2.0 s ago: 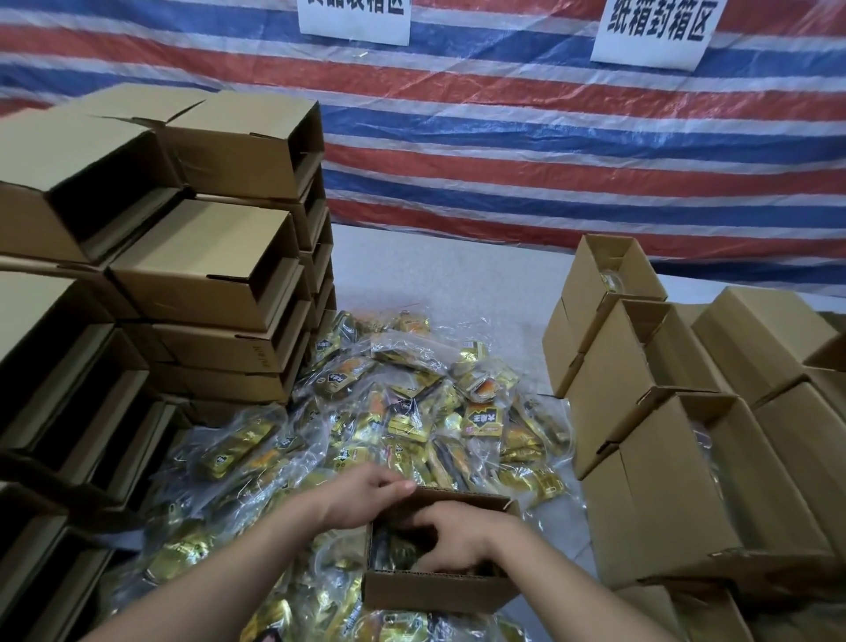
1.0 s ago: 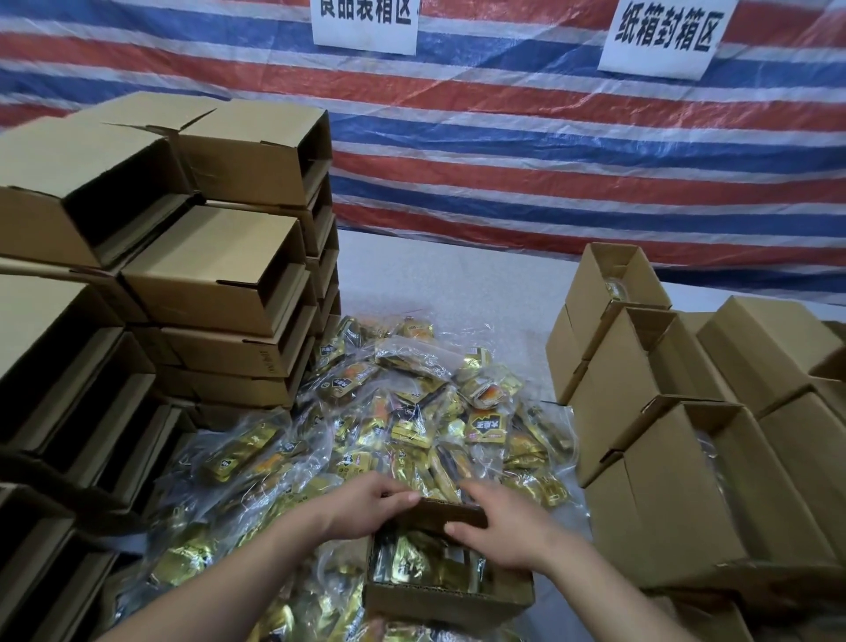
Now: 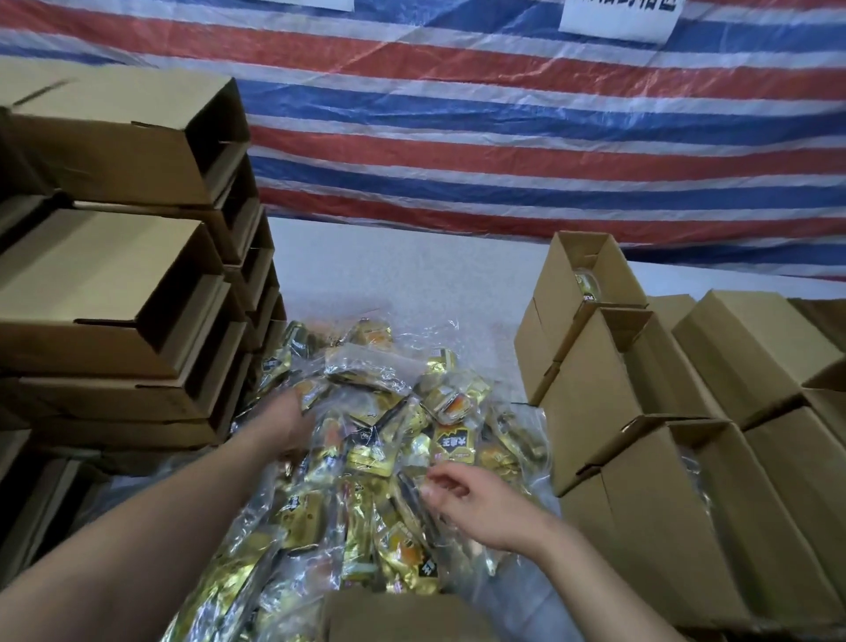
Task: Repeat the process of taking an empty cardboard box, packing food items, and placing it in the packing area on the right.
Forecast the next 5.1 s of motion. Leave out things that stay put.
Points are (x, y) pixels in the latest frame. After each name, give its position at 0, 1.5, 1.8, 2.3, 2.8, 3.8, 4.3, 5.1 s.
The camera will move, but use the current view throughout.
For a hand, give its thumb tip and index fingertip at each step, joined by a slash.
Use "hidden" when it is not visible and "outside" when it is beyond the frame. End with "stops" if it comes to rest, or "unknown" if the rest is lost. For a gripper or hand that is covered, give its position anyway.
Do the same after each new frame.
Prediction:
open cardboard box: (403, 619) (403, 619) (403, 619) (418, 631) outside outside (421, 640) (436, 555)
clear bag of gold snack packets: (307, 394) (479, 404) (527, 438) (524, 521) (394, 635) outside outside (443, 570)
left hand: (321, 408)/(303, 404) (470, 442)/(476, 395) (461, 498)/(421, 393) (362, 582)/(368, 600) (365, 567)/(374, 594) (376, 571)/(377, 602) (375, 576)/(378, 611) (405, 494)/(376, 451)
right hand: (418, 488)/(414, 471) (469, 402)/(418, 373) (517, 389)/(477, 396) (479, 505)/(456, 481) outside outside (425, 606)/(423, 586) (481, 532)/(490, 560)

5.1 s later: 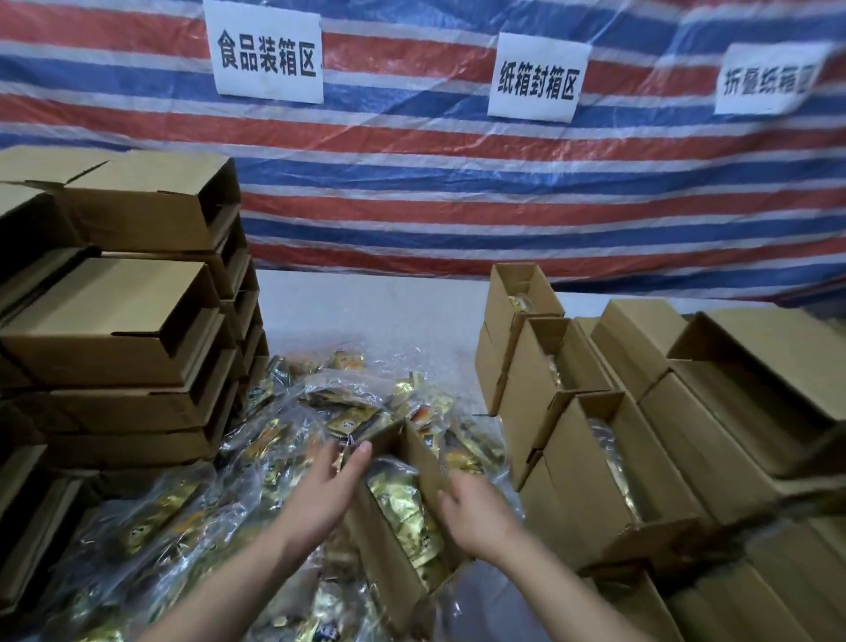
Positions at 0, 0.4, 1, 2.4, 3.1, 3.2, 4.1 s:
open cardboard box: (403, 523) (447, 430) (550, 238) (544, 252) (540, 247) (540, 247) (539, 234)
clear bag of gold snack packets: (403, 514) (445, 433) (546, 226) (546, 235) (542, 232) (542, 232) (537, 215)
left hand: (368, 440)/(348, 427) (434, 410)/(433, 386) (528, 206)/(529, 224) (533, 226)/(522, 242) (530, 223)/(522, 241) (531, 220)/(519, 240) (495, 175)/(488, 199)
right hand: (435, 488)/(442, 505) (479, 416)/(482, 440) (574, 220)/(570, 227) (571, 218)/(562, 234) (568, 215)/(562, 236) (567, 215)/(561, 235) (554, 182)/(558, 191)

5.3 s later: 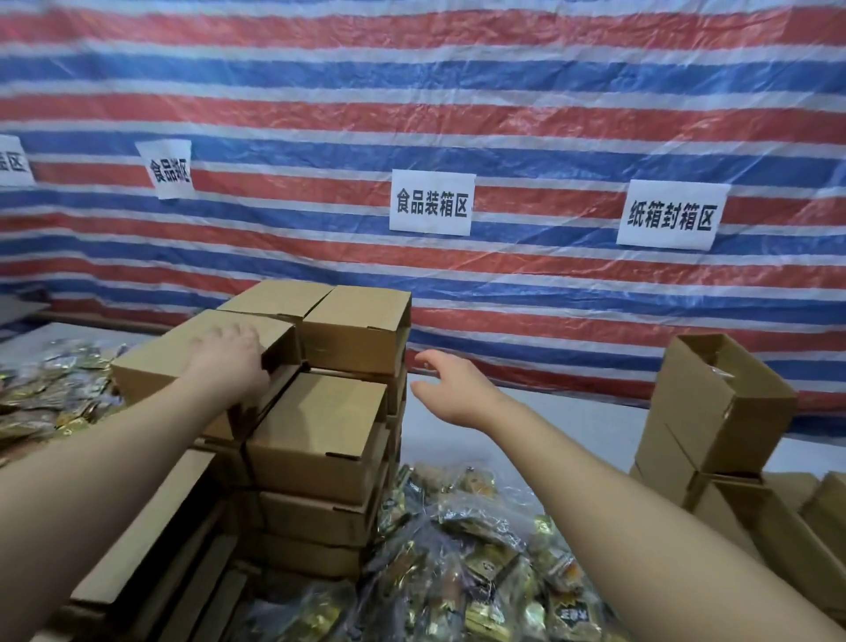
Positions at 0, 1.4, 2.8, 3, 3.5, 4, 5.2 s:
open cardboard box: (205, 371) outside outside outside hidden hidden outside
clear bag of gold snack packets: hidden (565, 563) (565, 563) (565, 563) (569, 554) (571, 546) outside
left hand: (264, 372)/(244, 331) outside outside outside/(566, 624) (559, 576)/(559, 529) (554, 550)/(560, 554) outside
right hand: (409, 375)/(412, 352) outside outside outside outside (632, 586)/(612, 618) outside

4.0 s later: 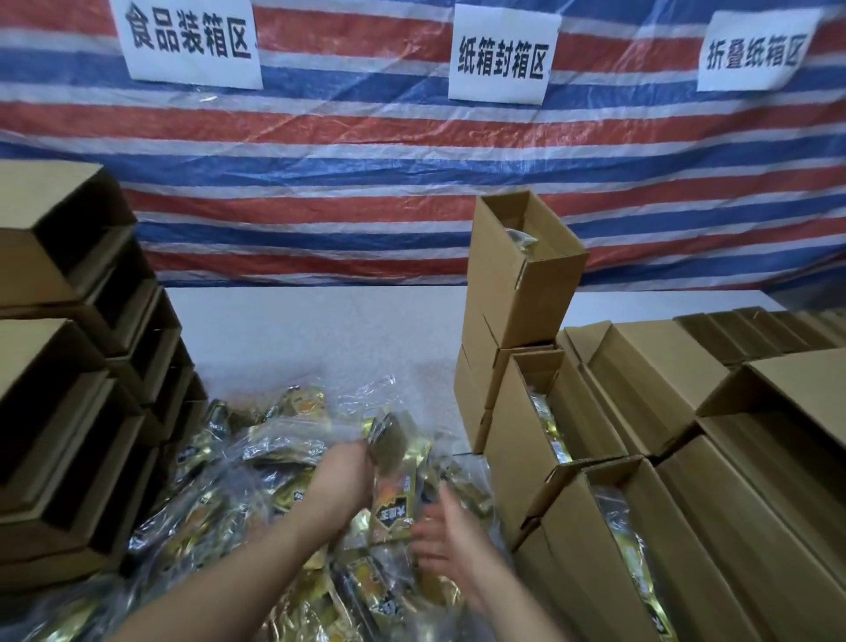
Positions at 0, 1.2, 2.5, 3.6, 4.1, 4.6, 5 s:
clear bag of gold snack packets: (386, 450) outside outside outside stops
clear bag of gold and black snack packets: (394, 506) (394, 506) (394, 506) (401, 481) (401, 468) (392, 446) (365, 463)
left hand: (357, 467)/(366, 468) outside outside (416, 515)/(392, 497) (429, 515)/(380, 488) (392, 462)/(385, 432) (342, 496)/(342, 438)
right hand: (430, 485)/(412, 519) outside outside (453, 583)/(443, 624) (461, 549)/(455, 589) (452, 438)/(395, 466) (354, 453)/(304, 476)

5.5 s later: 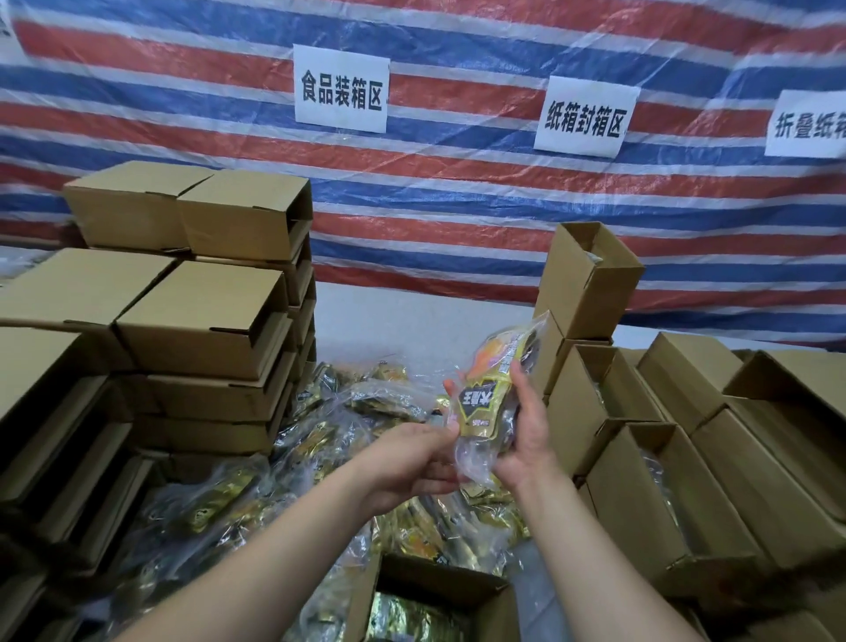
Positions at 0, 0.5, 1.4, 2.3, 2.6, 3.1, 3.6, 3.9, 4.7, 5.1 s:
open cardboard box: (434, 602) (434, 624) (431, 630) (430, 628) (429, 631) (456, 604) (534, 615) outside outside outside
clear bag of gold and black snack packets: (492, 390) (487, 461) (399, 618) (417, 613) (416, 613) (468, 602) (560, 622) outside outside outside
left hand: (461, 427)/(470, 451) (404, 559)/(406, 531) (385, 552)/(396, 544) (381, 550)/(393, 542) (380, 551)/(393, 543) outside/(459, 574) (530, 603)/(533, 599) outside outside (739, 641)/outside
right hand: (501, 363)/(471, 365) (471, 484)/(470, 418) outside/(387, 603) (441, 567)/(432, 575) (443, 588)/(430, 573) (484, 556)/(468, 548) (581, 582)/(571, 545) outside/(669, 621) outside/(805, 635) outside/(797, 635)

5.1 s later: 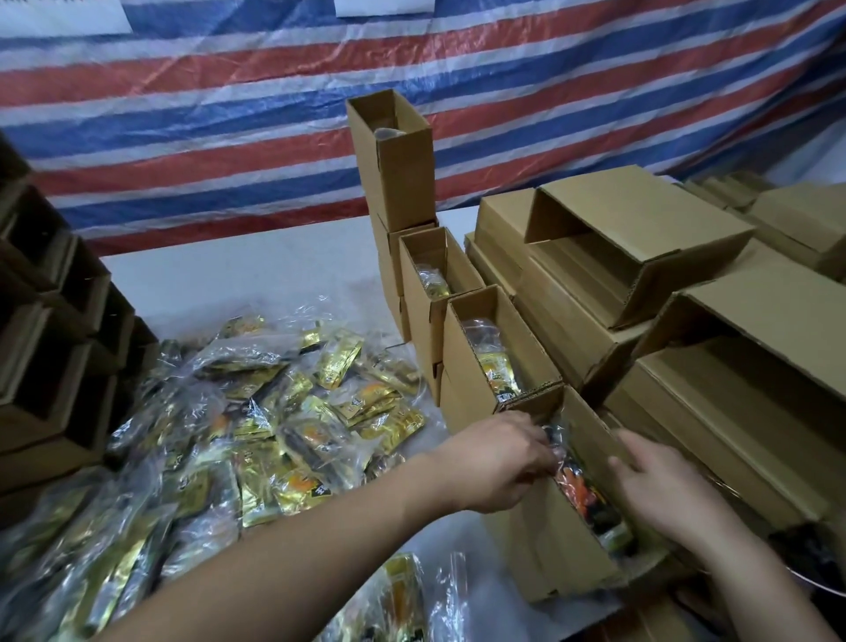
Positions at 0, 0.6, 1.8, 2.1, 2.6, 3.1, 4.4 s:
open cardboard box: (571, 496) (572, 495) (576, 496) (578, 495) (585, 485) (591, 484) (573, 493)
clear bag of gold and black snack packets: (582, 492) (585, 491) (590, 490) (593, 488) (591, 481) (599, 481) (586, 486)
left hand: (531, 464)/(548, 464) (533, 463)/(549, 465) (546, 458)/(552, 460) (538, 452)/(545, 441) (494, 530)/(515, 496) (487, 521)/(523, 490) (485, 522)/(488, 520)
right hand: (607, 458)/(599, 433) (612, 457)/(612, 427) (617, 460)/(617, 438) (621, 456)/(621, 438) (629, 449)/(623, 429) (637, 450)/(636, 436) (608, 456)/(621, 443)

